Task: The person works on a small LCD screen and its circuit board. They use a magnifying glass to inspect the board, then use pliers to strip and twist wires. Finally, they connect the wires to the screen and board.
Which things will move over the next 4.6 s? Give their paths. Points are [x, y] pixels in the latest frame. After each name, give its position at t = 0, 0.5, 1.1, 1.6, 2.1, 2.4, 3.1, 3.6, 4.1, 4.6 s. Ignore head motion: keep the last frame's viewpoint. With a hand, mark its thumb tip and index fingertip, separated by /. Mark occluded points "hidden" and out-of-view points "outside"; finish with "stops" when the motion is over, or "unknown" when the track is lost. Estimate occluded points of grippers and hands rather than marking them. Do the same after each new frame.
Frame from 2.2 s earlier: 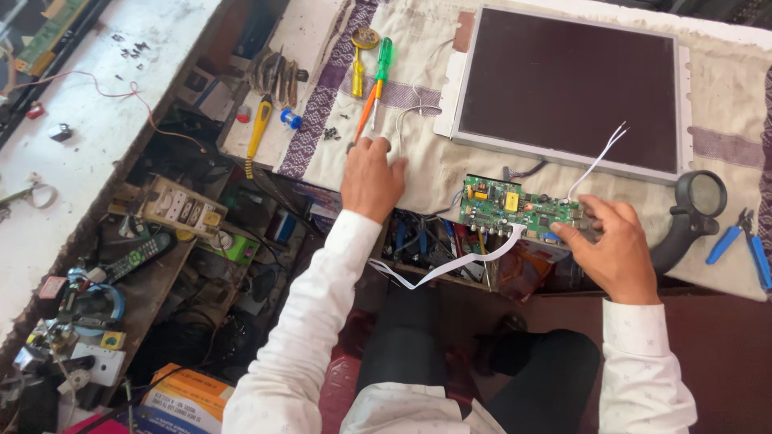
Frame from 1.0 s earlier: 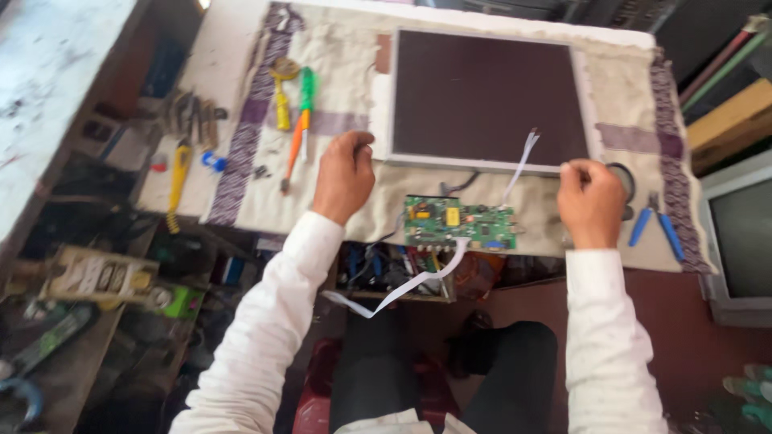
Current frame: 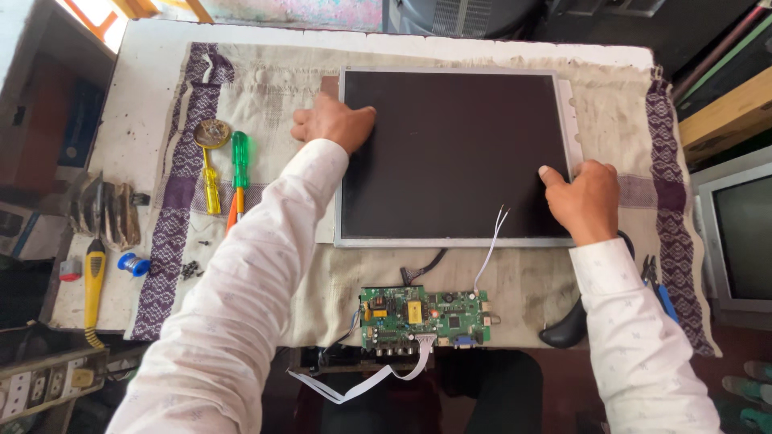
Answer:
LCD panel with silver frame: [452, 157] [460, 134] [460, 137] [464, 135] [470, 132] [477, 141] [478, 146] [481, 143] [473, 142] [483, 123]
black display cable: [427, 266] [427, 266] hidden hidden [498, 277] [540, 299] [532, 292] stops
left hand: [367, 117]/[327, 106] [347, 75]/[318, 69] [347, 111]/[341, 122] [335, 92]/[345, 103] [340, 77]/[349, 86] [335, 122]/[343, 128] [336, 121]/[357, 126] [337, 112]/[365, 122] [361, 151]/[366, 156] [373, 92]/[384, 97]
right hand: [544, 170]/[573, 190] [571, 152]/[581, 173] [574, 102]/[586, 111] [553, 213]/[545, 232] [487, 286]/[482, 267] [535, 297]/[523, 276] [551, 237]/[549, 232] [556, 194]/[555, 204] [539, 185]/[536, 196] [414, 266]/[408, 232]

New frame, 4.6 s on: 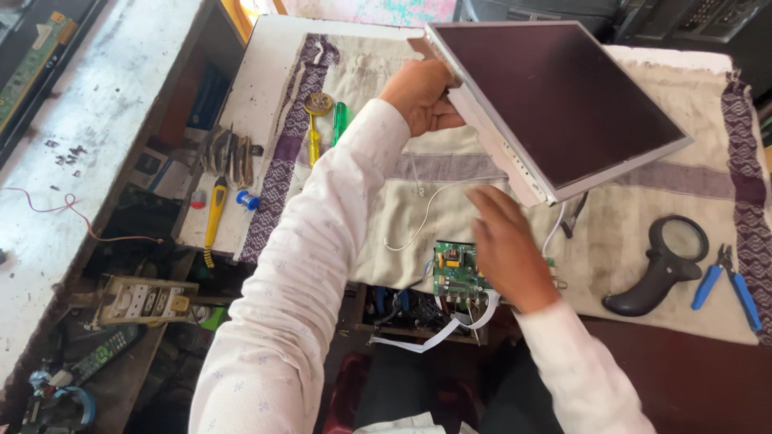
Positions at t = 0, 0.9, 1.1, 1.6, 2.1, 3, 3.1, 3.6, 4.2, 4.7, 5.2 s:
LCD panel with silver frame: [552, 102] [548, 117] [542, 123] [553, 123] [591, 107] [578, 109] [564, 110] [544, 133] [539, 129] [525, 125] [492, 135]
black display cable: [577, 211] [577, 211] [577, 211] [577, 211] [577, 211] [565, 227] [554, 233] [552, 254] hidden hidden [600, 227]
thin white wire with plug: [427, 217] [413, 201] [422, 203] [481, 214] [392, 236] stops
left hand: [458, 73]/[466, 80] [438, 108]/[442, 113] [435, 107]/[443, 120] [452, 98]/[476, 113] [523, 85]/[531, 95] [517, 120]/[520, 123] [500, 134]/[503, 135] [483, 172]/[486, 166] [482, 191]/[480, 181] [476, 185]/[474, 176] [379, 152]/[397, 143]
right hand: [474, 225]/[473, 195] [457, 210]/[458, 209] [466, 218]/[461, 211] [485, 217]/[479, 217] [609, 221]/[614, 221] [564, 201]/[553, 194] [557, 207]/[551, 198] [549, 230]/[549, 218] [574, 237]/[576, 220] [567, 231]/[572, 221] [606, 255]/[599, 222]

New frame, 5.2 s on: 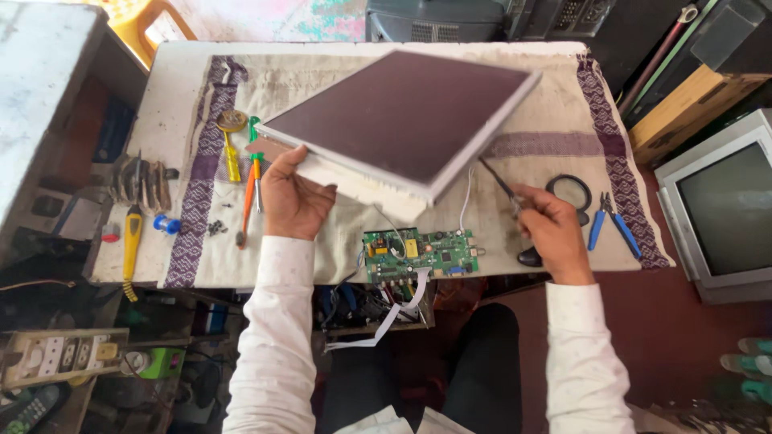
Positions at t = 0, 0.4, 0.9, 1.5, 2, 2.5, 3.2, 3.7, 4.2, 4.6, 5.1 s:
LCD panel with silver frame: [401, 118] [408, 139] [432, 112] [453, 110] [459, 121] [499, 98] [510, 121] [501, 128] [479, 117] [469, 130] [461, 130]
beige cloth with purple borders: [404, 160] [404, 160] [404, 160] [404, 160] [424, 153] [413, 152] [414, 160] stops
black display cable: [498, 180] [482, 209] stops
thin white wire with plug: [392, 229] [392, 229] [392, 229] [392, 229] [392, 229] [392, 229] [356, 198] [365, 199] [346, 229] [379, 231] [379, 183]
left hand: [300, 146]/[315, 136] [313, 150]/[327, 140] [301, 106]/[321, 106] [280, 131]/[309, 145] [271, 99]/[240, 75] [250, 103]/[198, 82] [338, 157]/[321, 140] [380, 202]/[391, 198] [364, 203]/[376, 197] [389, 201]/[397, 199] [384, 191]/[395, 180]
right hand: [519, 213]/[509, 186] [518, 179]/[506, 158] [530, 113]/[523, 111] [522, 125]/[520, 129] [503, 126]/[496, 130] [561, 94]/[556, 94] [572, 114]/[562, 112] [557, 117]/[549, 119] [527, 122]/[517, 126] [527, 139]/[505, 142] [501, 189]/[491, 198]

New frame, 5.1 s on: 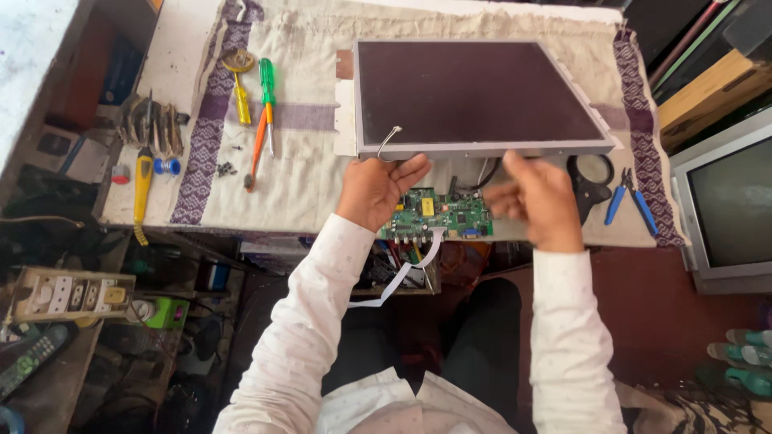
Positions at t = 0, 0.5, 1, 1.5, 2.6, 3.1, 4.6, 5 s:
black display cable: [486, 176] [511, 172] [480, 181] [480, 179] [497, 178] [480, 180] [457, 178] [459, 178]
thin white wire with plug: [386, 141] [387, 126] [386, 131] [385, 126] stops
left hand: [391, 154]/[402, 145] [390, 149]/[399, 132] [386, 151]/[396, 138] [387, 144]/[397, 134] [386, 147]/[396, 136] [386, 149]/[395, 136] [385, 148]/[396, 136] [381, 155]/[388, 133]
right hand: [507, 156]/[496, 168] [507, 172]/[505, 173] [478, 219]/[470, 201] [473, 212]/[469, 199] [492, 207]/[492, 200] [478, 206]/[472, 199] [473, 216]/[469, 217] [467, 210]/[466, 211]

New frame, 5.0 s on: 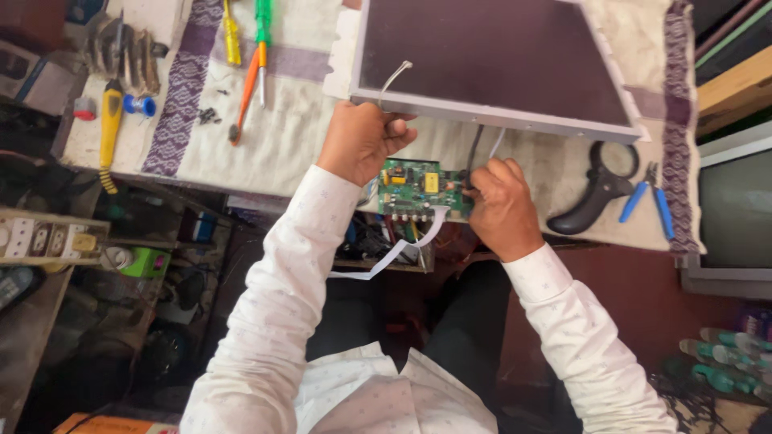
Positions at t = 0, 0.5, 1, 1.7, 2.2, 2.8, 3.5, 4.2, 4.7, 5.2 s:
white two-strand wire: [497, 142] [497, 142] [497, 142] [497, 142] [497, 142] [497, 142] [497, 142] [502, 158] [497, 158] [472, 154]
thin white wire with plug: [391, 77] [376, 92] [378, 91] [375, 144] [349, 156] [307, 85] [323, 71] stops
left hand: [386, 115]/[397, 89] [375, 122]/[387, 106] [376, 124]/[386, 109] [367, 126]/[378, 114] [352, 126]/[361, 132] [299, 121]/[312, 120] [314, 111]/[286, 85] [345, 131]/[326, 114] [396, 222]/[399, 144] [383, 238]/[367, 167]
right hand: [477, 188]/[476, 189] [468, 185]/[473, 178] [467, 188]/[475, 178] [590, 131]/[575, 136] [588, 134]/[579, 135] [579, 141]/[575, 143] [510, 167]/[515, 164] [504, 174]/[505, 169] [499, 163]/[505, 164] [470, 166]/[472, 158]

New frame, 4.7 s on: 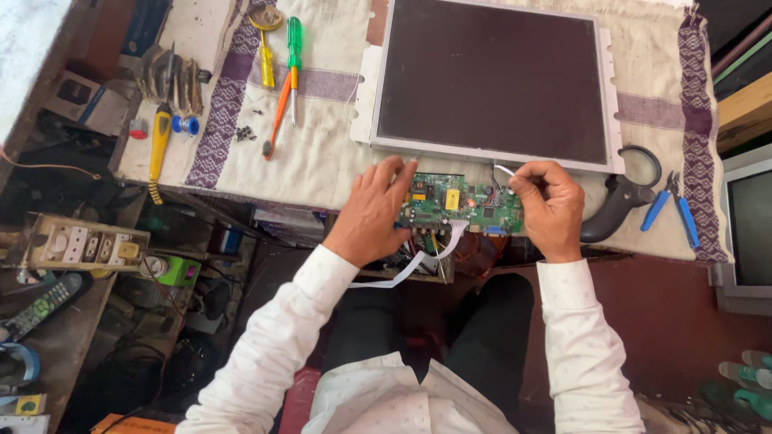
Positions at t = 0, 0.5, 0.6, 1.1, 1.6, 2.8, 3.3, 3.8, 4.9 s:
green circuit board: [461, 207] [439, 209] [436, 209] [430, 211] [430, 211] [433, 214] [436, 213] [439, 214] [420, 203]
white two-strand wire: [507, 171] [484, 168] [472, 169] [420, 161] [422, 164] [445, 127] [453, 129] [477, 128] [463, 121]
thin white wire with plug: [353, 93] [353, 93] [353, 93] [353, 93] [344, 76] [400, 97] [389, 100] [371, 108] [371, 108]
left hand: [412, 232]/[415, 159] [399, 246]/[385, 179] [397, 246]/[382, 179] [349, 178]/[345, 158] [330, 88]/[332, 106] [402, 101]/[405, 90] [397, 121]/[389, 77] [423, 256]/[401, 193] [398, 240]/[393, 174]
right hand: [510, 177]/[516, 177] [481, 180]/[483, 172] [478, 173]/[474, 169] [423, 162]/[423, 158] [425, 166]/[425, 160] [442, 120]/[442, 121] [448, 117]/[445, 119] [479, 117]/[476, 123] [510, 246]/[510, 236]

